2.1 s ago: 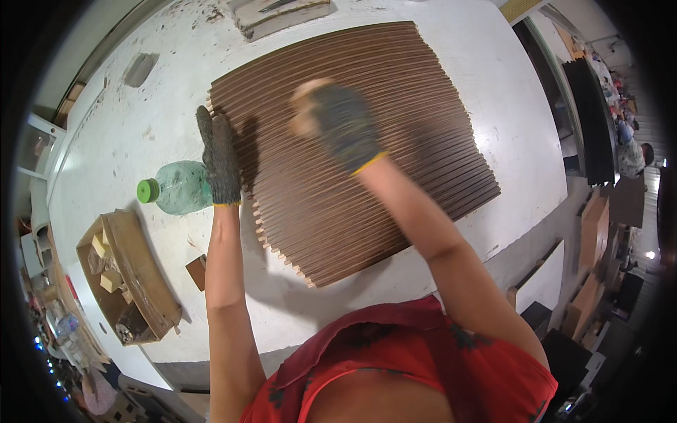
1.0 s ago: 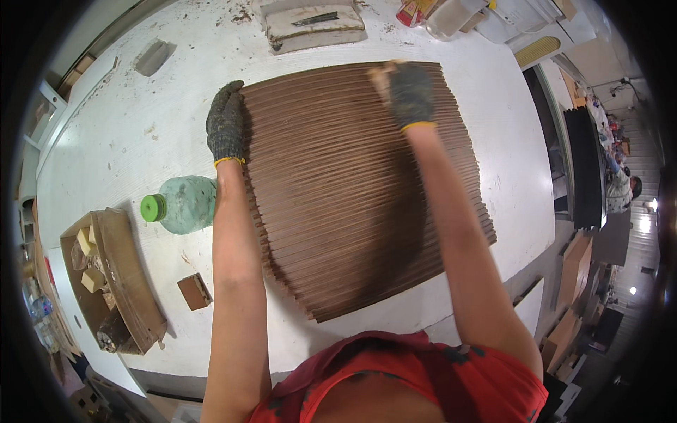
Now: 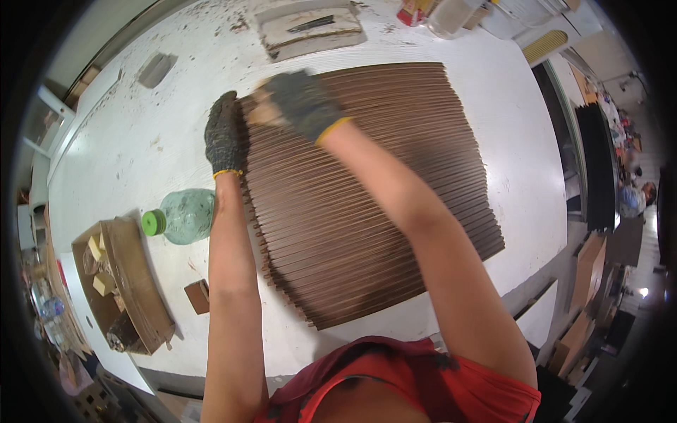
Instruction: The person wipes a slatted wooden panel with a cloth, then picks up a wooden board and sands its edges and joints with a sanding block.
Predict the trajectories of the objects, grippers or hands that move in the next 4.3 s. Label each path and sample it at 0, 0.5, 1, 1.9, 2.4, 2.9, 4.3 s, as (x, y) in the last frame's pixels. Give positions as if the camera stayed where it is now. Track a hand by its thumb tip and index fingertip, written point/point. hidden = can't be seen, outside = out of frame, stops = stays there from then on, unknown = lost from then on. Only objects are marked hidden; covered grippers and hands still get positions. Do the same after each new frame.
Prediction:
crumpled peach cloth: (264, 107) (278, 105) (273, 108) (455, 68) (437, 75) (292, 233) (323, 158)
plastic bottle with green cap: (185, 217) (185, 217) (185, 217) (185, 217) (185, 217) (189, 202) (270, 275)
left hand: (232, 108)/(230, 92) (222, 102)/(227, 91) (224, 112)/(224, 96) (209, 103)/(236, 96) (252, 172)/(237, 144) (220, 205)/(170, 202) (265, 289)/(250, 248)
right hand: (268, 105)/(273, 93) (283, 101)/(281, 90) (270, 101)/(262, 91) (455, 63)/(451, 60) (445, 64)/(447, 51) (326, 222)/(313, 205) (346, 171)/(314, 148)

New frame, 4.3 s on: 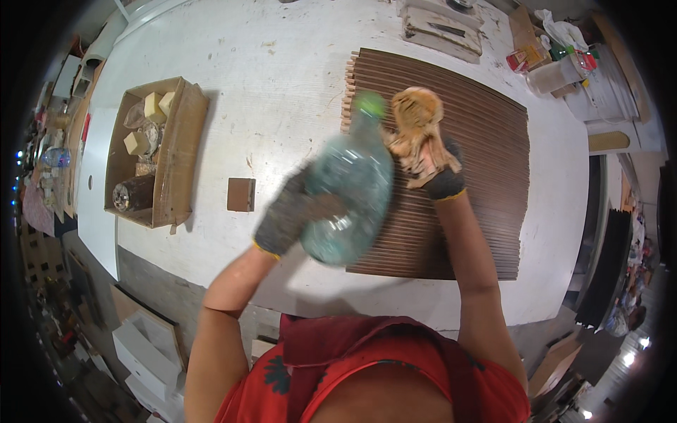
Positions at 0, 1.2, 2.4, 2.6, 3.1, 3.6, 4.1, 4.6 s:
crumpled peach cloth: (419, 129) (375, 119) (358, 73) (499, 112) (446, 97) (391, 100) (441, 97) (492, 122)
plastic bottle with green cap: (349, 190) (272, 74) stops
left hand: (339, 200)/(334, 163) (314, 105)/(309, 86) (349, 54)/(353, 41) stops
right hand: (433, 148)/(414, 119) (383, 100)/(378, 90) (373, 79)/(376, 65) (481, 99)/(492, 105) (444, 99)/(452, 98) (410, 102)/(412, 96) (439, 95)/(447, 95) (472, 110)/(483, 112)

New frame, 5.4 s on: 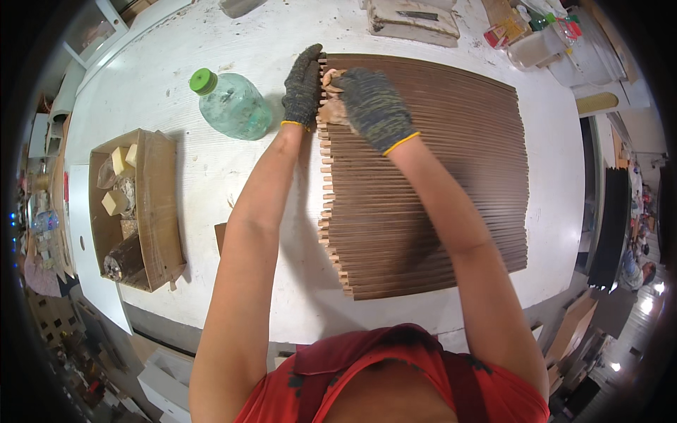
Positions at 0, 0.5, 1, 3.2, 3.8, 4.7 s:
crumpled peach cloth: (333, 100) (397, 115) (480, 123) (343, 186) (340, 159) (407, 170)
left hand: (314, 62)/(319, 48) (311, 61)/(314, 48) (315, 62)/(315, 52) (307, 110)/(302, 92) (315, 142)/(310, 115) (317, 158)/(317, 140)
right hand: (354, 101)/(352, 88) (408, 115)/(404, 108) (469, 116)/(476, 115) (357, 195)/(358, 169) (347, 174)/(356, 150) (387, 179)/(392, 174)

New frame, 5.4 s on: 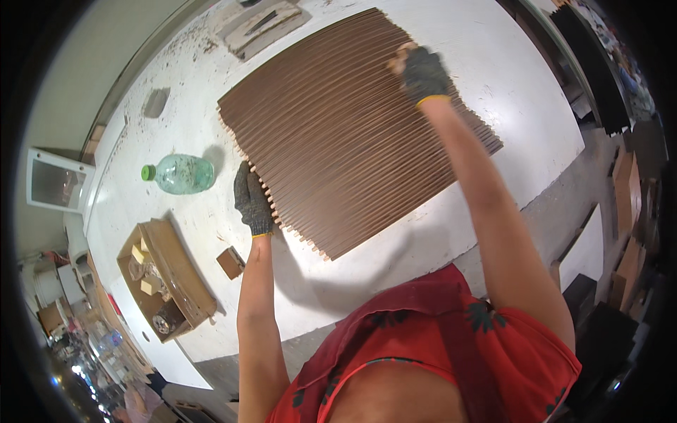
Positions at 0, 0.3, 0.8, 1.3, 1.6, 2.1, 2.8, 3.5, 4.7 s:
crumpled peach cloth: (401, 59) (323, 150) (351, 117) (441, 85) (318, 222) (401, 145) (462, 123) (385, 173) (475, 129)
left hand: (250, 175)/(245, 165) (246, 184)/(236, 172) (338, 254)/(302, 212) (338, 252)/(298, 213) (338, 249)/(299, 215) stops
right hand: (392, 68)/(395, 56) (328, 165)/(325, 143) (347, 128)/(350, 114) (427, 91)/(424, 84) (330, 207)/(325, 197) (395, 154)/(394, 142) (456, 119)/(456, 115) (381, 182)/(381, 175) (483, 136)/(486, 133)

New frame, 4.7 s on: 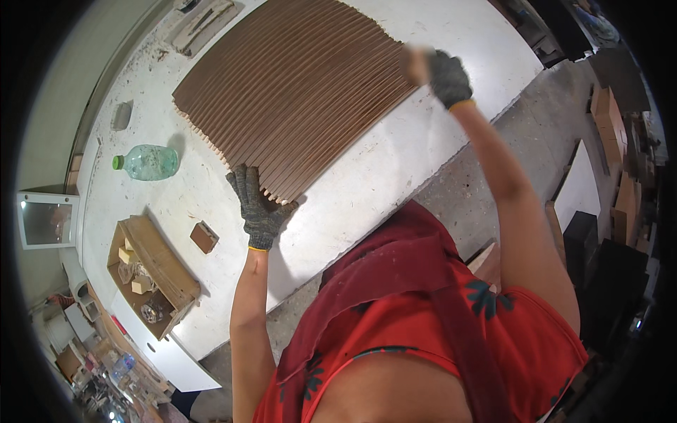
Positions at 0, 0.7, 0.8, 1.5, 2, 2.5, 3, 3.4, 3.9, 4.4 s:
crumpled peach cloth: (417, 65) (303, 68) (339, 20) (386, 13) (372, 68) (349, 26) (344, 22) stops
left hand: (299, 199)/(255, 168) (314, 189)/(260, 170) (313, 191)/(260, 172) (289, 170)/(241, 157) (247, 52)/(238, 32) (250, 33)/(226, 36) (248, 39)/(237, 32) (268, 63)/(236, 32) (261, 57)/(231, 30) unknown
right hand: (427, 69)/(430, 67) (310, 60)/(308, 64) (342, 29)/(349, 27) (384, 10)/(382, 6) (396, 68)/(377, 64) (366, 23)/(350, 19) (358, 18)/(343, 15) stops

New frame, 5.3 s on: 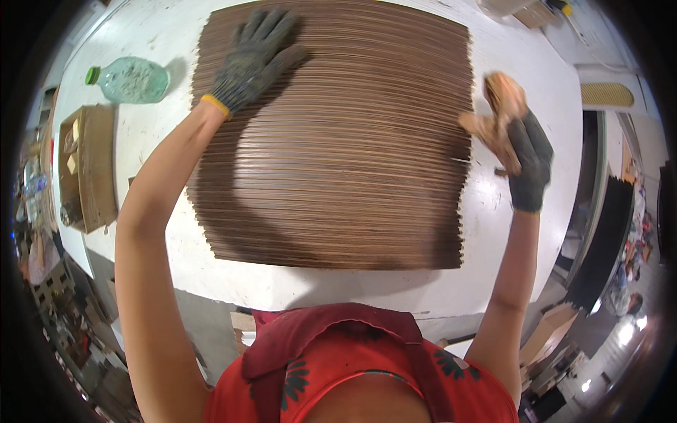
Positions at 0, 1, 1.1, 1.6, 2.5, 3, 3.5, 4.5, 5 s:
crumpled peach cloth: (499, 114) (333, 54) (306, 50) (333, 48) (436, 55) (247, 12) (448, 21) (257, 11) (203, 81)
left hand: (293, 55)/(319, 37) (296, 48)/(294, 16) (295, 47)/(294, 16) (296, 51)/(293, 18) (294, 55)/(291, 24) (238, 14)/outside (242, 21)/(251, 7) (215, 14)/(228, 1) (230, 17)/outside
right hand: (506, 124)/(505, 104) (344, 60)/(359, 54) (326, 62)/(336, 55) (342, 64)/(354, 55) (432, 64)/(443, 59) (257, 11)/outside (448, 21)/(448, 18) (256, 14)/(262, 11) (213, 91)/(209, 84)

